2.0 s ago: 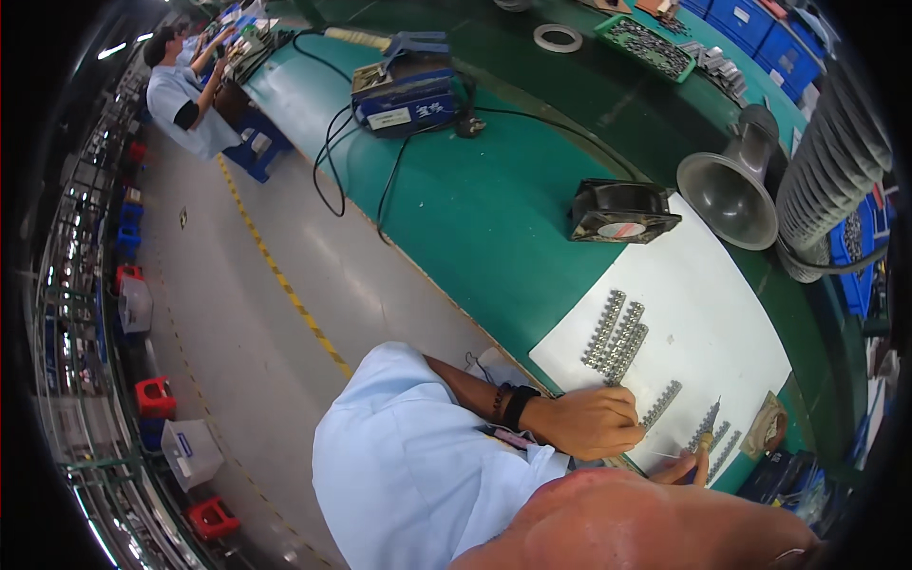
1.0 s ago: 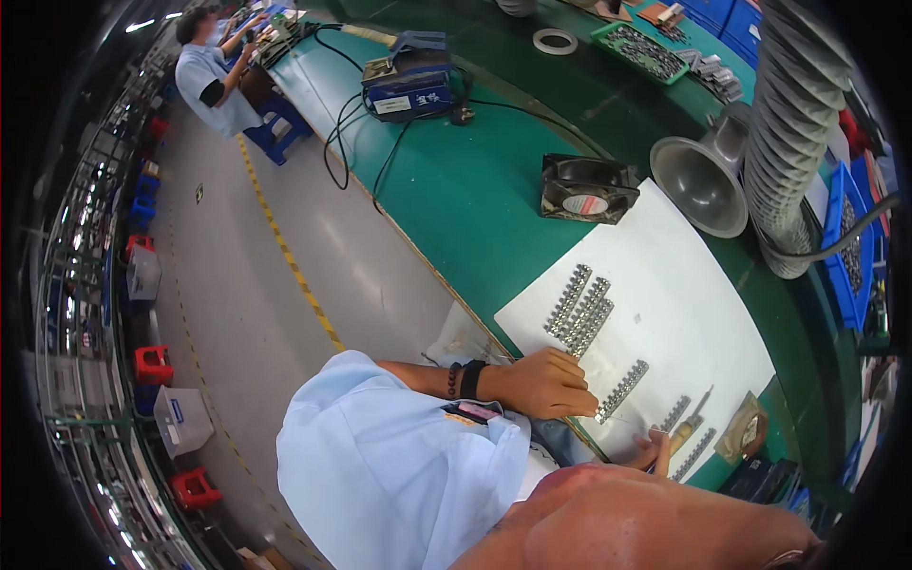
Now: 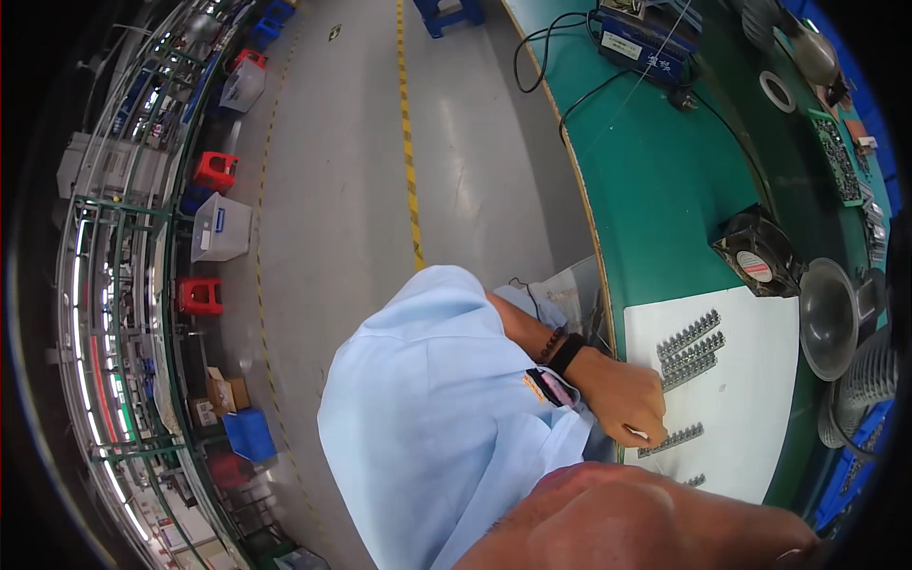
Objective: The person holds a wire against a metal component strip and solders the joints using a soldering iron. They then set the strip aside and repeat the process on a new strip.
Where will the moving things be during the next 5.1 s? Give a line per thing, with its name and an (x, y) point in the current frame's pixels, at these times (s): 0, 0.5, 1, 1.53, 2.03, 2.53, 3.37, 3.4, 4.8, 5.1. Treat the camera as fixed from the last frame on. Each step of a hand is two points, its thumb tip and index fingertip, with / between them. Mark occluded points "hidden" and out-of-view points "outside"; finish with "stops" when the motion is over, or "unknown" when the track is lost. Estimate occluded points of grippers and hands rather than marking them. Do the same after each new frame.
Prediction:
soldering iron with yellow and blue handle: hidden hidden (661, 489) (663, 500) (669, 459) (656, 470) (677, 515) (678, 516) (666, 519) (665, 512)
thin solder wire: hidden hidden hidden hidden (685, 408) (639, 456) (695, 399) (694, 398) (689, 405) (686, 409)
left hand: (647, 446)/(638, 434) (655, 446)/(647, 429) (644, 476)/(645, 470) (645, 429)/(649, 423) (677, 393)/(675, 381) (636, 436)/(648, 436) (695, 396)/(682, 377) (694, 395)/(681, 376) (686, 400)/(674, 382) (686, 405)/(674, 385)
right hand: (666, 504)/(687, 497) (670, 498)/(693, 500) (641, 470)/(654, 466) (644, 475)/(662, 486) (639, 446)/(665, 457) (635, 463)/(658, 467) (639, 502)/(663, 499) (639, 505)/(664, 500) (665, 535)/(678, 523) (665, 533)/(675, 519)

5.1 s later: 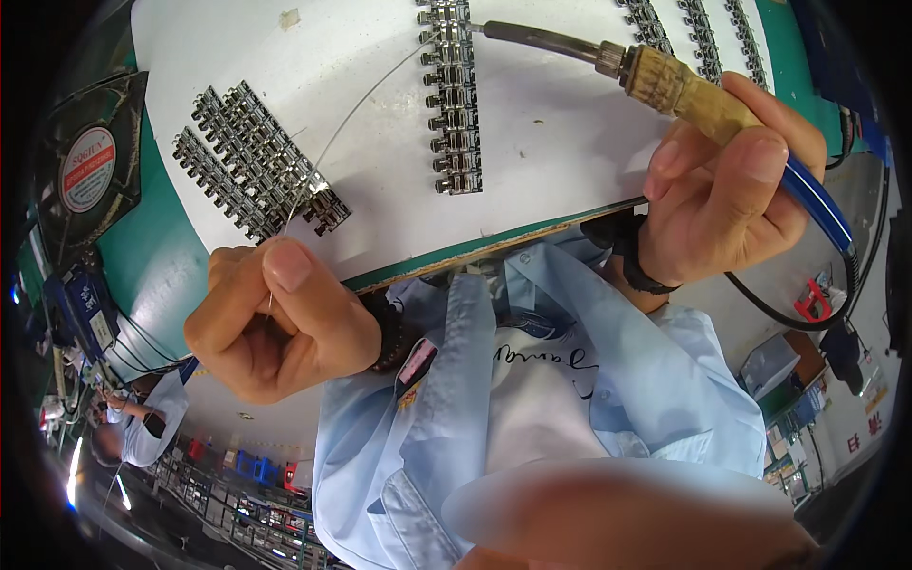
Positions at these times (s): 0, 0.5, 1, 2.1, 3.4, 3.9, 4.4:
soldering iron with yellow and blue handle: (708, 110) (688, 107) (689, 104) (706, 101) (719, 125) (696, 115) (690, 113)
thin solder wire: (325, 151) (329, 152) (345, 145) (364, 145) (371, 162) (370, 152) (374, 151)
left hand: (272, 229)/(260, 273) (281, 220)/(270, 268) (299, 218)/(275, 264) (315, 220)/(294, 269) (324, 218)/(302, 267) (337, 204)/(301, 253) (336, 206)/(304, 252)
right hand: (793, 155)/(734, 62) (759, 164)/(712, 66) (753, 156)/(710, 66) (763, 138)/(738, 77) (783, 154)/(756, 96) (769, 152)/(727, 83) (737, 135)/(730, 89)

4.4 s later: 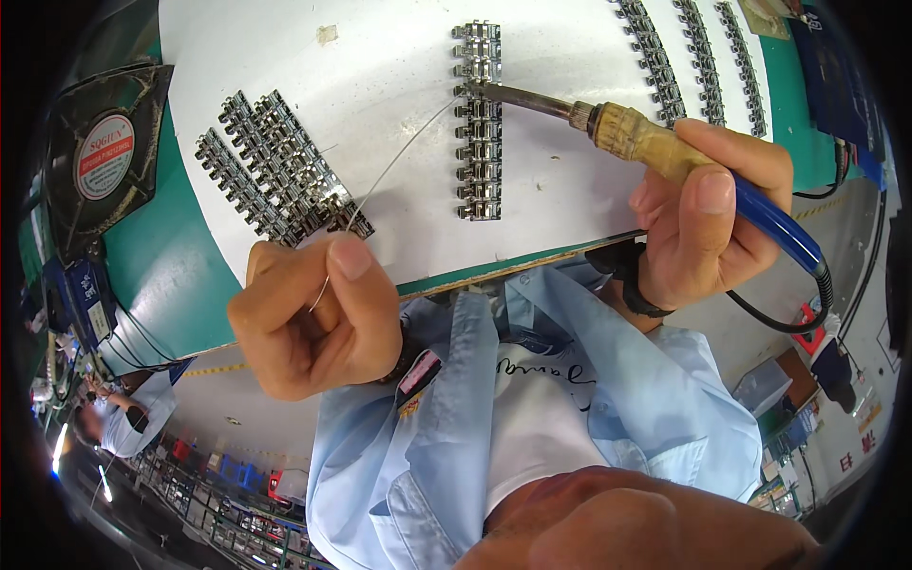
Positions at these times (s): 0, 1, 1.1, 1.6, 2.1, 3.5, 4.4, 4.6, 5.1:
soldering iron with yellow and blue handle: (664, 151) (663, 149) (663, 147) (661, 145) (678, 170) (671, 167) (680, 183) (673, 181) (654, 179)
thin solder wire: (379, 178) (373, 191) (375, 189) (375, 191) (387, 197) (397, 199) stops
left hand: (343, 225)/(312, 264) (351, 220)/(321, 258) (354, 218)/(321, 259) (353, 220)/(319, 256) (367, 223)/(329, 262) (383, 215)/(349, 248) (393, 218)/(358, 239) (395, 216)/(364, 237) (390, 216)/(367, 233)
right hand: (705, 172)/(704, 127) (717, 164)/(696, 119) (719, 162)/(697, 116) (718, 162)/(689, 115) (744, 203)/(721, 139) (732, 189)/(708, 136) (748, 202)/(714, 149) (739, 207)/(708, 152) (729, 206)/(687, 147)

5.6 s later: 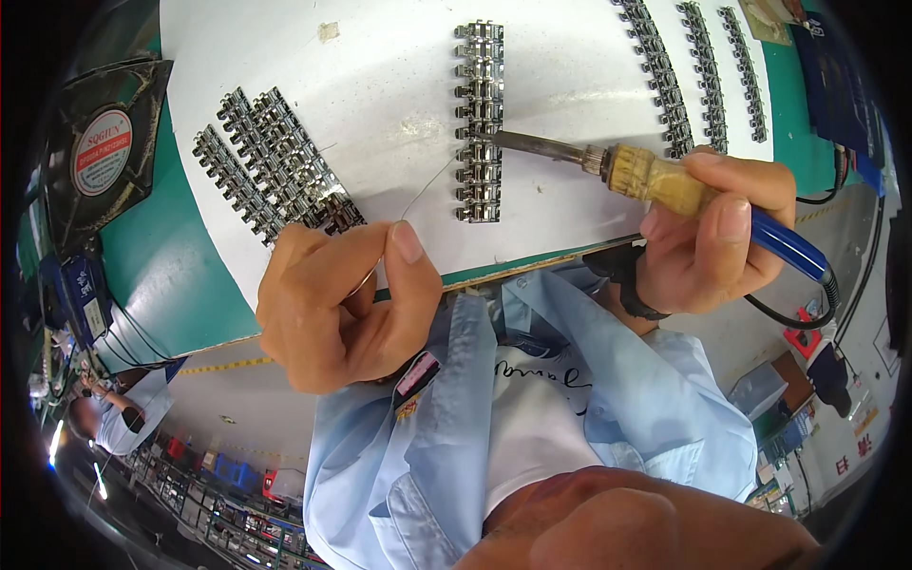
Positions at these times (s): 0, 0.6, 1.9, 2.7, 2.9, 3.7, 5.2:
soldering iron with yellow and blue handle: (673, 187) (663, 184) (650, 203) (658, 203) (651, 201) (671, 239) (648, 225)
thin solder wire: (406, 212) (412, 203) (419, 197) (429, 199) (430, 194) (417, 214) (434, 210)
left hand: (399, 219)/(377, 236) (402, 210)/(388, 225) (397, 210)/(394, 229) (407, 210)/(404, 226) (410, 209)/(405, 220) (406, 232)/(396, 250) (418, 229)/(417, 233)
right hand: (742, 209)/(708, 158) (729, 200)/(702, 155) (712, 236)/(696, 170) (728, 236)/(700, 174) (710, 220)/(693, 170) (741, 264)/(717, 195) (706, 249)/(692, 186)

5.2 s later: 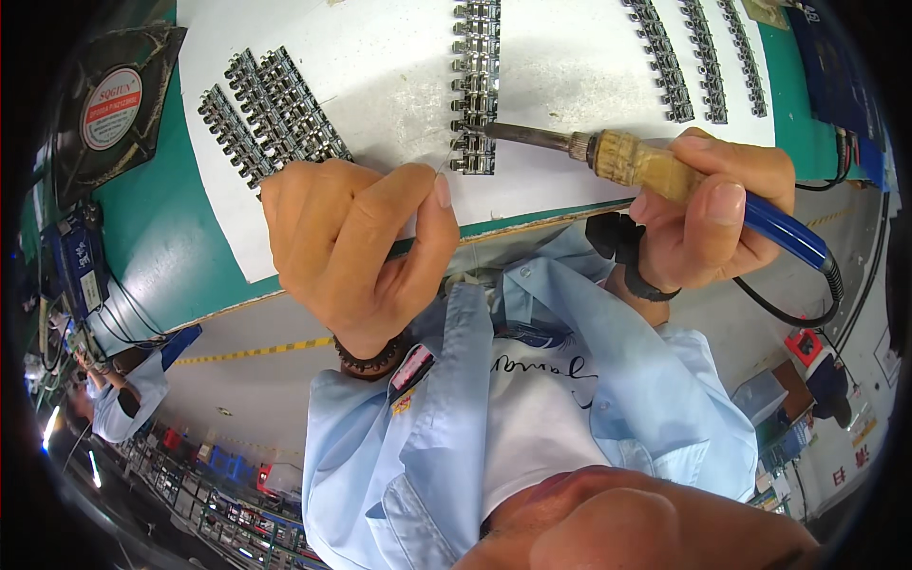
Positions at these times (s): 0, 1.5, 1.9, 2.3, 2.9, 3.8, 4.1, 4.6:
soldering iron with yellow and blue handle: (661, 172) (582, 92) (538, 126) (572, 94) (525, 133) (694, 97) (695, 113) (682, 162)
thin solder wire: (443, 165) (495, 159) (511, 223) hidden hidden (370, 159) (372, 151) (377, 167)
metal component strip: (476, 81) (472, 41) (484, 30) stops
left hand: (425, 187)/(424, 184) (461, 183)/(465, 176) (481, 198)/(474, 196) (376, 206)/(367, 215) (474, 189)/(464, 194) (304, 202)/(288, 232) (312, 196)/(294, 231) (326, 215)/(297, 246)
right hand: (722, 190)/(702, 138) (542, 152)/(531, 126) (550, 211)/(541, 177) (569, 185)/(572, 159) (537, 214)/(523, 180) (650, 177)/(646, 117) (674, 209)/(694, 99) (745, 234)/(718, 125)

